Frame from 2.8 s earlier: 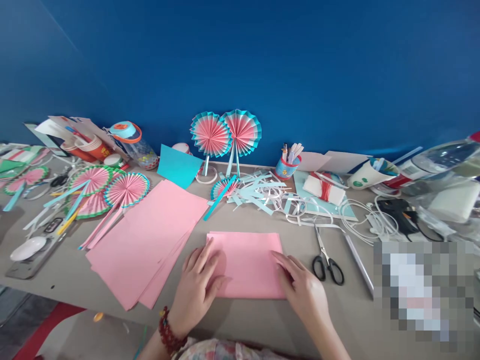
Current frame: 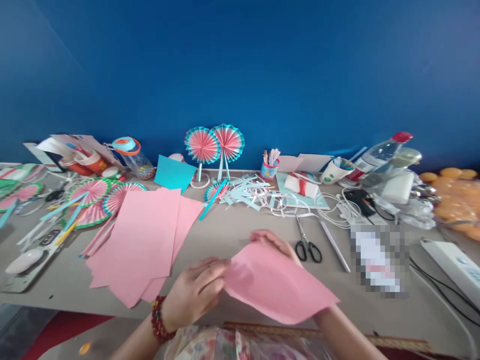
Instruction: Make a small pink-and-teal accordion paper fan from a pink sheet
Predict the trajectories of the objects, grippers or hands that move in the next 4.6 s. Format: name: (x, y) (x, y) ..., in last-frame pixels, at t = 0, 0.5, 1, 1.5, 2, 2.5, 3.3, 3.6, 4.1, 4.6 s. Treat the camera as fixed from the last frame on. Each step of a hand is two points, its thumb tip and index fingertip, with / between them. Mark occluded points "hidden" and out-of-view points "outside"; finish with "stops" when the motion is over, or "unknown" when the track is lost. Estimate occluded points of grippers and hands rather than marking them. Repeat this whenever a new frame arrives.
pink paper sheet: (276, 283) (246, 258) (248, 260) (246, 263) (249, 266) (249, 266) (249, 266) (249, 266) (249, 266) (246, 240)
teal paper square: (174, 174) (174, 174) (174, 174) (174, 174) (186, 176) (185, 179) (155, 203) (168, 204) (188, 175) (143, 160)
narrow teal paper strip: (212, 201) (212, 201) (212, 201) (212, 201) (212, 201) (212, 201) (202, 207) (261, 193) (265, 245) (296, 262)
left hand: (217, 285)/(227, 287) (220, 285)/(228, 285) (210, 268)/(218, 271) (223, 272)/(229, 252) (182, 171)/(187, 161) (183, 168)/(189, 167) (129, 195)/(126, 196) (146, 192)/(143, 197) (180, 160)/(177, 165) (133, 178)/(136, 181)
right hand: (262, 238)/(251, 238) (278, 263)/(273, 249) (267, 272)/(262, 257) (257, 268)/(253, 247) (259, 269)/(256, 249) (260, 270)/(256, 250) (209, 199)/(207, 202) (259, 198)/(255, 204) (270, 249)/(267, 257) (258, 260)/(244, 250)

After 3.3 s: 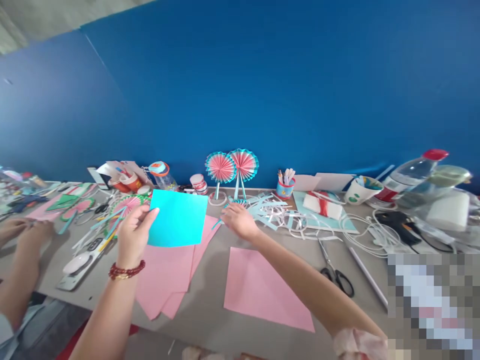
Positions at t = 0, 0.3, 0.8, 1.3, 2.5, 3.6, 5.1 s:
pink paper sheet: (264, 288) (264, 288) (264, 288) (262, 261) (264, 249) stops
teal paper square: (178, 218) (188, 219) (206, 193) (172, 181) (249, 289) (255, 292) (258, 298)
narrow teal paper strip: (218, 224) (274, 212) (282, 268) (321, 292) (265, 303) (250, 331) (263, 338)
left hand: (159, 210)/(156, 211) (172, 208)/(168, 213) (200, 180)/(197, 184) (164, 197)/(166, 199) (240, 323)/(248, 302) (224, 347)/(237, 328) (230, 349)/(239, 326)
right hand: (225, 216)/(223, 219) (272, 216)/(269, 222) (286, 270)/(284, 279) (275, 284)/(260, 271) (287, 312)/(271, 299) (264, 330)/(250, 320) (259, 316)/(248, 302)

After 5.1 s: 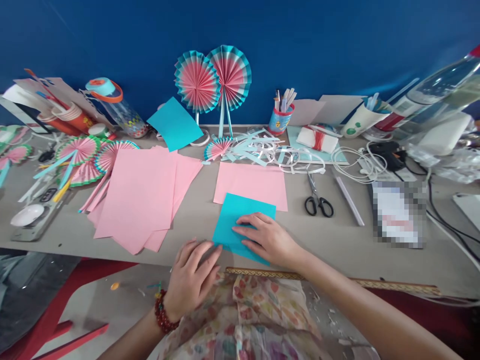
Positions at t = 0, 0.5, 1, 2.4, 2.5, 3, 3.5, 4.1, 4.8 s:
narrow teal paper strip: (247, 255) (258, 260) stops
left hand: (216, 266)/(225, 249) (232, 280)/(243, 262) (229, 280)/(240, 261) (229, 280)/(239, 261) (230, 280)/(239, 261) (230, 279)/(239, 261) (231, 280)/(240, 261) (231, 279)/(240, 260) (244, 283)/(246, 252)

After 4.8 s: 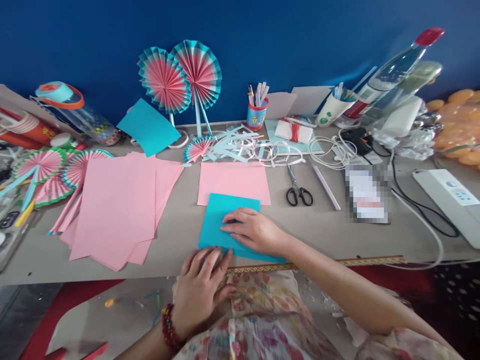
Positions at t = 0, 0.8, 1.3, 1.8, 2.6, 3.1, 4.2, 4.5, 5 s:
long pale lilac craft knife: (326, 187) (326, 187) (326, 187) (326, 187) (326, 187) (323, 176) (215, 242) stops
right hand: (233, 235)/(221, 230) (233, 234)/(221, 230) (233, 235)/(222, 230) (236, 238)/(226, 233) (291, 191)/(294, 179) (316, 178)/(319, 174) (235, 251)/(219, 240) stops

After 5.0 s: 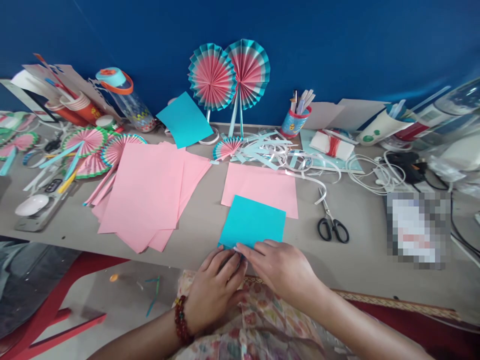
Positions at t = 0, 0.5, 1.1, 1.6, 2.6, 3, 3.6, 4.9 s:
teal paper square: (253, 227) (253, 227) (253, 227) (253, 227) (253, 227) (253, 227) (253, 227) (253, 242)
narrow teal paper strip: (261, 265) (261, 265) (261, 265) (261, 265) (261, 265) (265, 274) (267, 285) (342, 165)
long pale lilac craft knife: (240, 248) (240, 249) (240, 249) (240, 249) (269, 234) (349, 238) (362, 220) (364, 229)
left hand: (250, 293)/(247, 263) (251, 294)/(247, 263) (251, 295)/(248, 262) (251, 296)/(247, 263) (251, 295)/(248, 262) (242, 280)/(248, 267) (240, 285)/(250, 278) (217, 234)/(231, 226)
right hand: (253, 261)/(239, 247) (253, 262)/(239, 247) (254, 263)/(239, 247) (257, 265)/(240, 247) (282, 244)/(266, 228) (343, 240)/(338, 226) (360, 231)/(355, 216) (287, 232)/(275, 215)

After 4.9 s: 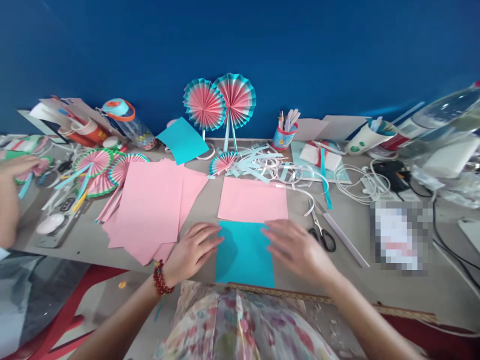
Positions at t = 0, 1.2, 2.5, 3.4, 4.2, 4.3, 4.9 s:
teal paper square: (245, 254) (241, 229) (245, 224) (245, 219) (244, 220) (241, 218) (240, 241)
left hand: (213, 246)/(226, 239) (198, 243)/(206, 246) (234, 246)/(240, 242) (235, 236)/(230, 239) (221, 224)/(220, 229) (215, 223)/(216, 230) (236, 217)/(230, 225)
right hand: (275, 244)/(264, 229) (249, 246)/(243, 240) (264, 251)/(263, 252) (269, 237)/(272, 241) (264, 236)/(265, 225) (266, 224)/(266, 221) (261, 226)/(261, 228)

